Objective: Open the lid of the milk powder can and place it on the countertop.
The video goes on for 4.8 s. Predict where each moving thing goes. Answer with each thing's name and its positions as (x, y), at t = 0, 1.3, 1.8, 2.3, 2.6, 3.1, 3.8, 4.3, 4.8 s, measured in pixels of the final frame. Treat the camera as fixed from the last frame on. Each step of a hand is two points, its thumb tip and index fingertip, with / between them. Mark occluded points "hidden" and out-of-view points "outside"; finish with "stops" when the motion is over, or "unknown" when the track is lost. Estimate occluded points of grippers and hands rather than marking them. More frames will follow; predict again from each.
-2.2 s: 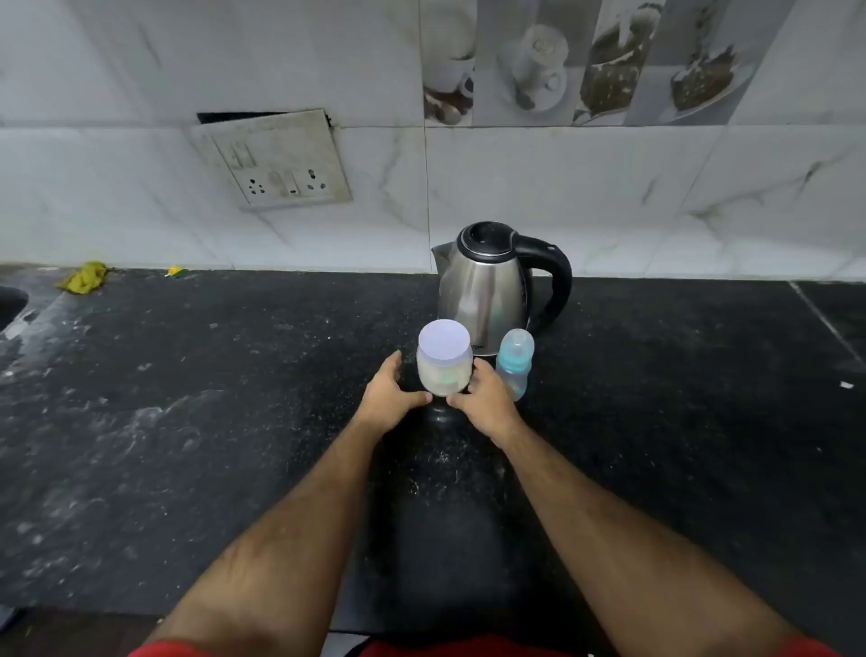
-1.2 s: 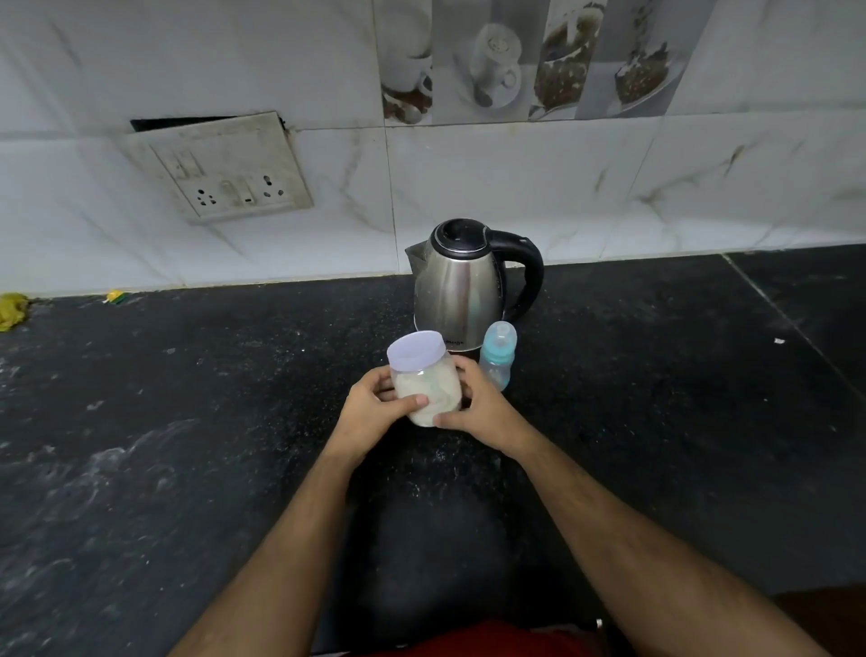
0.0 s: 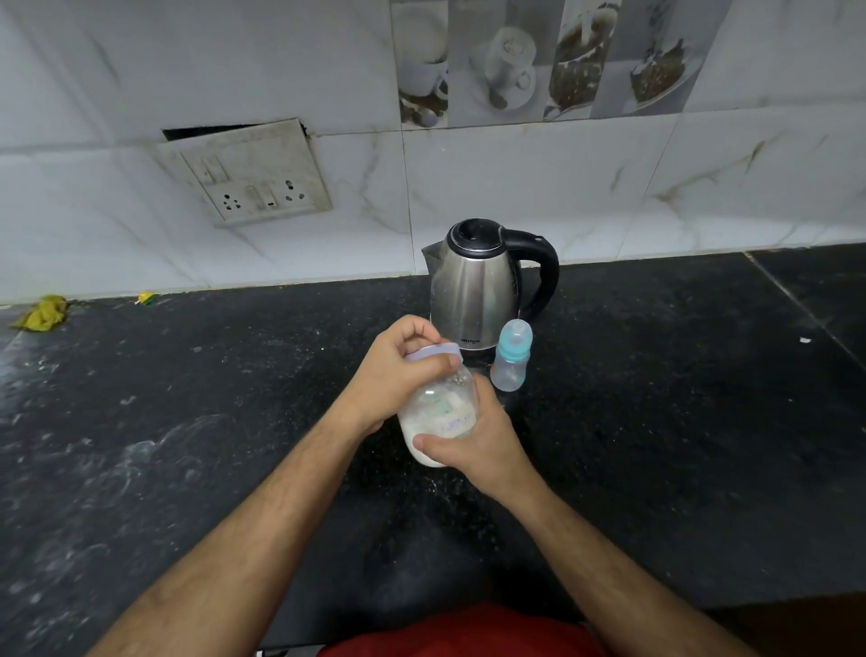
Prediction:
clear jar of milk powder: (438, 417) (430, 405) (433, 398) (433, 396) (417, 406) (433, 392) (432, 381) (432, 384) (388, 382)
lavender jar lid: (433, 354) (423, 357) (424, 350) (424, 350) (407, 352) (364, 337) (334, 390) stops
left hand: (459, 364)/(442, 348) (426, 363)/(401, 313) (411, 366)/(383, 315) (401, 354)/(381, 313) (438, 370)/(418, 311) (356, 311)/(374, 312) (325, 382)/(318, 379) (346, 374)/(348, 371) (356, 407)/(374, 377)
right hand: (414, 444)/(443, 379) (409, 452)/(440, 376) (408, 445)/(442, 370) (409, 444)/(443, 369) (398, 455)/(426, 373) (414, 443)/(446, 368) (412, 428)/(443, 360) (410, 431)/(444, 365) (382, 416)/(395, 379)

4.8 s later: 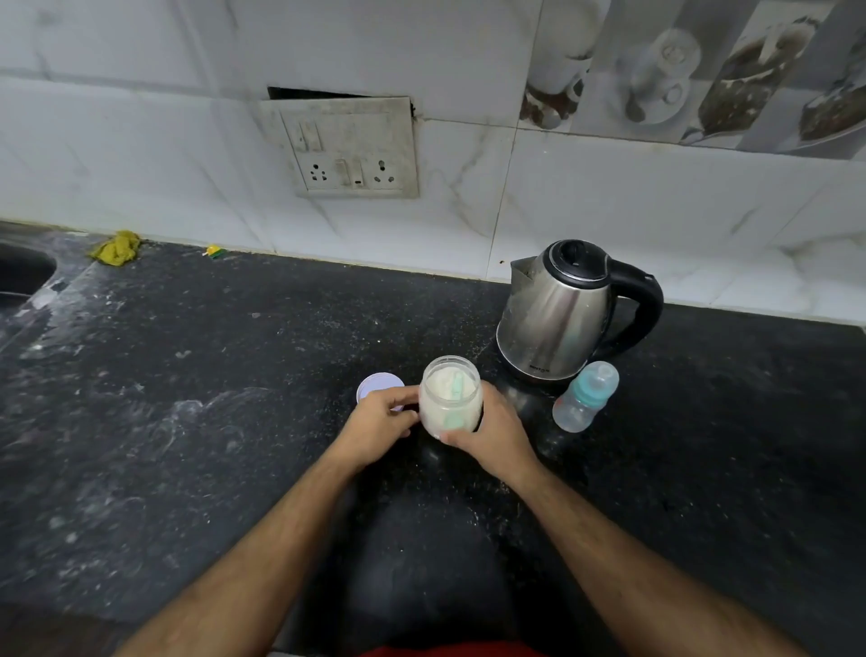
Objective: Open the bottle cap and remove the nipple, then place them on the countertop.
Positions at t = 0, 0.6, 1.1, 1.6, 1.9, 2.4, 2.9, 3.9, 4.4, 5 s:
clear baby bottle: (575, 410) (575, 410) (575, 410) (580, 410) (594, 428) (613, 502) (601, 519) (691, 494) (668, 480) (586, 475)
clear dome bottle cap: (599, 378) (599, 378) (599, 378) (596, 376) (602, 386) (638, 430) (620, 451) (625, 435) (629, 437) (633, 438)
bottle nipple with turquoise ring: (590, 392) (590, 392) (590, 392) (591, 392) (599, 405) (633, 456) (615, 475) (715, 456) (693, 442) (610, 425)
left hand: (411, 418)/(437, 391) (412, 417)/(413, 386) (519, 476)/(517, 437) (577, 420)/(570, 377) (593, 432)/(585, 394) (632, 447)/(640, 428) (625, 464)/(614, 443) (628, 457)/(619, 418) (634, 445)/(611, 393) (648, 457)/(655, 445)
right hand: (439, 437)/(457, 397) (431, 432)/(457, 386) (544, 455)/(551, 448) (566, 416)/(597, 390) (578, 432)/(598, 410) (603, 501)/(601, 469) (587, 516)/(592, 481) (680, 489)/(708, 463) (655, 474)/(686, 446) (578, 497)/(563, 454)

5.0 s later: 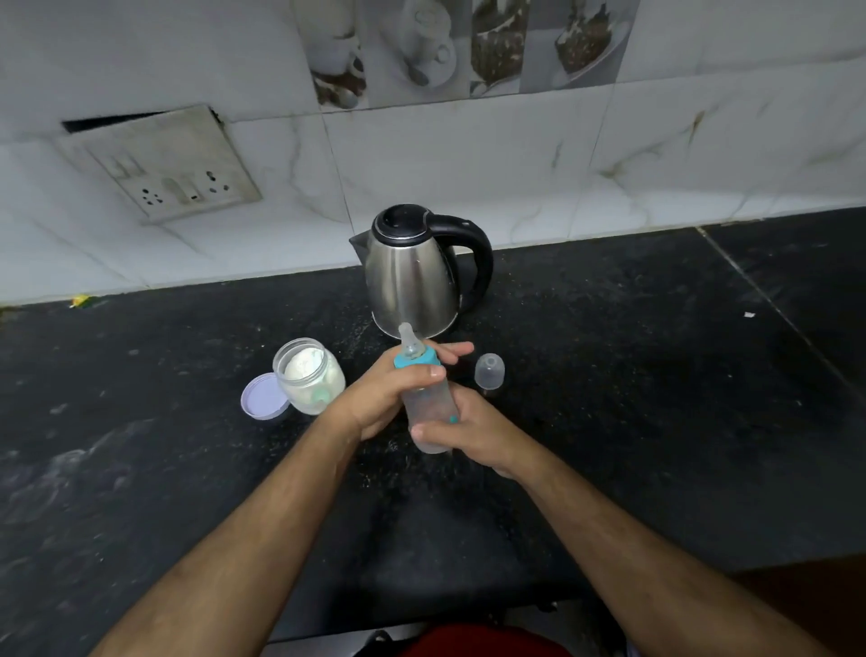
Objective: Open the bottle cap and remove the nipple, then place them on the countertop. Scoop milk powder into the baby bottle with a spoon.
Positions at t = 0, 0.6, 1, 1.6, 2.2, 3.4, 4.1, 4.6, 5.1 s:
clear baby bottle: (430, 409) (454, 414) (457, 409) (459, 399) (455, 411) (489, 393) (482, 398) (387, 414) (379, 414)
bottle nipple with turquoise ring: (415, 356) (425, 373) (445, 356) (449, 357) (444, 364) (431, 368) (434, 376) stops
left hand: (446, 374)/(457, 363) (467, 359)/(452, 371) (442, 363)/(458, 348) (457, 351)/(469, 344) (441, 352)/(456, 343) (440, 387)/(424, 346) (426, 397)/(431, 381) (368, 445)/(378, 420) (350, 442)/(348, 420)
right hand: (412, 428)/(407, 396) (434, 418)/(454, 410) (434, 426)/(438, 405) (438, 422)/(458, 407) (433, 429)/(454, 408) (472, 408)/(487, 381) (469, 416)/(479, 386) (383, 439)/(388, 405) (380, 432)/(390, 383)

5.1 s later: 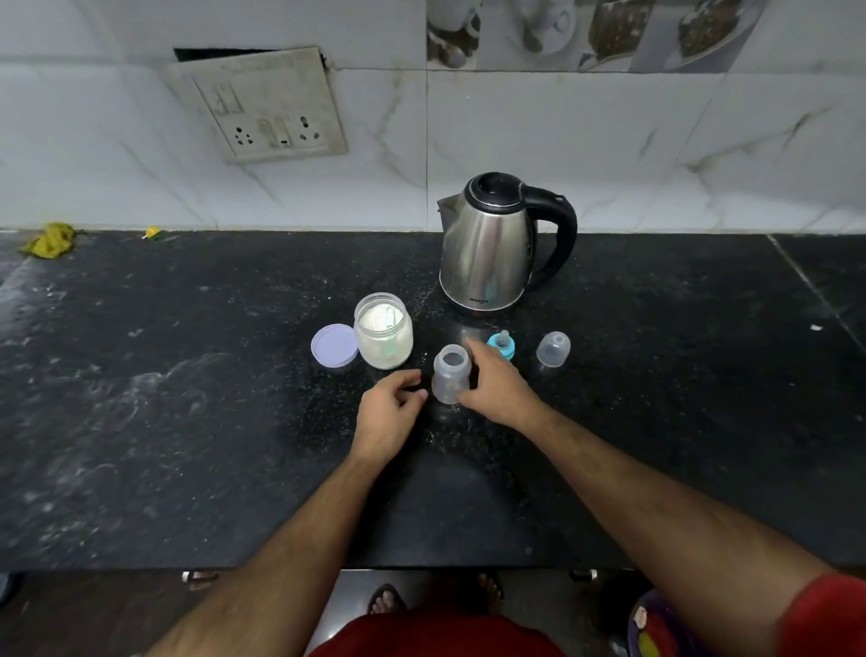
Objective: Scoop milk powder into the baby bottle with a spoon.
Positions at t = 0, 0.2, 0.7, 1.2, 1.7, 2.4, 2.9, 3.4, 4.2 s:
small mint green scoop: (390, 318) (390, 318) (390, 318) hidden hidden (390, 333) hidden hidden (408, 319)
left hand: (422, 397)/(419, 377) (382, 372)/(362, 355) (401, 349)/(371, 302) (402, 357)/(379, 307) (400, 358)/(376, 307) (402, 363)/(380, 309) (405, 361)/(382, 309) (409, 360)/(386, 310) (409, 359)/(391, 311)
right hand: (454, 391)/(462, 347) (467, 359)/(461, 347) (403, 297)/(392, 303) (389, 328)/(393, 329) (386, 330)/(393, 327) (401, 305)/(397, 309) (403, 317)/(396, 312) (406, 330)/(408, 329) (432, 315)/(429, 319)

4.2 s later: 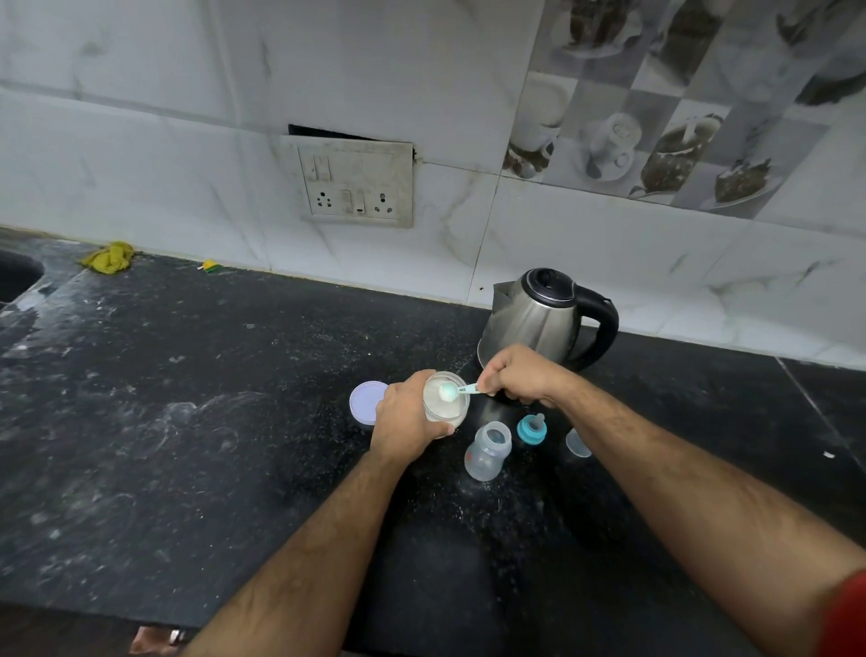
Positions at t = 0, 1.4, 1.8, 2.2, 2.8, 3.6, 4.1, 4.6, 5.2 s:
small mint green scoop: (457, 390) (513, 427) (512, 431) (508, 429) (512, 423) (462, 400) (434, 388) stops
left hand: (455, 429)/(443, 380) (505, 468)/(486, 414) (506, 463)/(495, 424) (506, 462)/(496, 425) (508, 468)/(492, 420) (432, 425)/(416, 383) (426, 423)/(416, 386) (449, 467)/(444, 447) (509, 465)/(493, 424)
right hand: (483, 390)/(481, 394) (538, 434)/(537, 441) (539, 434)/(534, 441) (535, 452)/(541, 464) (537, 438)/(534, 444) (454, 374)/(447, 384) (454, 358)/(452, 364) (537, 409)/(546, 438) (553, 440)/(563, 433)

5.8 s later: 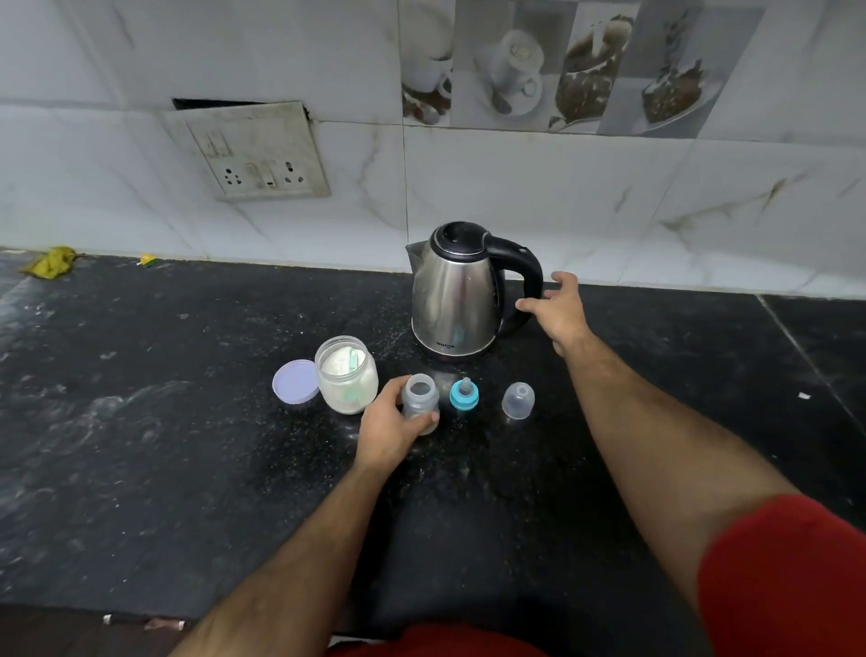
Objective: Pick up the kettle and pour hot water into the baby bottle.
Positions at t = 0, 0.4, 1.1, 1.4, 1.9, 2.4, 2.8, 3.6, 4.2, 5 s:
clear baby bottle: (421, 402) (423, 400) (423, 399) (422, 400) (421, 407) (406, 438) (401, 436) stops
steel electric kettle: (457, 290) (459, 290) (461, 286) (474, 267) (515, 290) (520, 415) (517, 445) (517, 438) (520, 430) (521, 424)
left hand: (437, 417)/(420, 383) (436, 418)/(424, 386) (434, 419)/(422, 387) (435, 421)/(421, 390) (433, 427)/(421, 396) (416, 458)/(413, 420) (411, 458)/(410, 415) (413, 458)/(411, 412) (406, 458)/(404, 413) (408, 455)/(403, 411)
right hand: (518, 304)/(550, 278) (511, 296)/(513, 286) (512, 294)/(516, 284) (531, 272)/(538, 262) (606, 277)/(624, 275) (617, 388)/(634, 387) (603, 401)/(600, 392) (589, 374)/(599, 381) (585, 366)/(593, 368) (585, 353)/(590, 356)

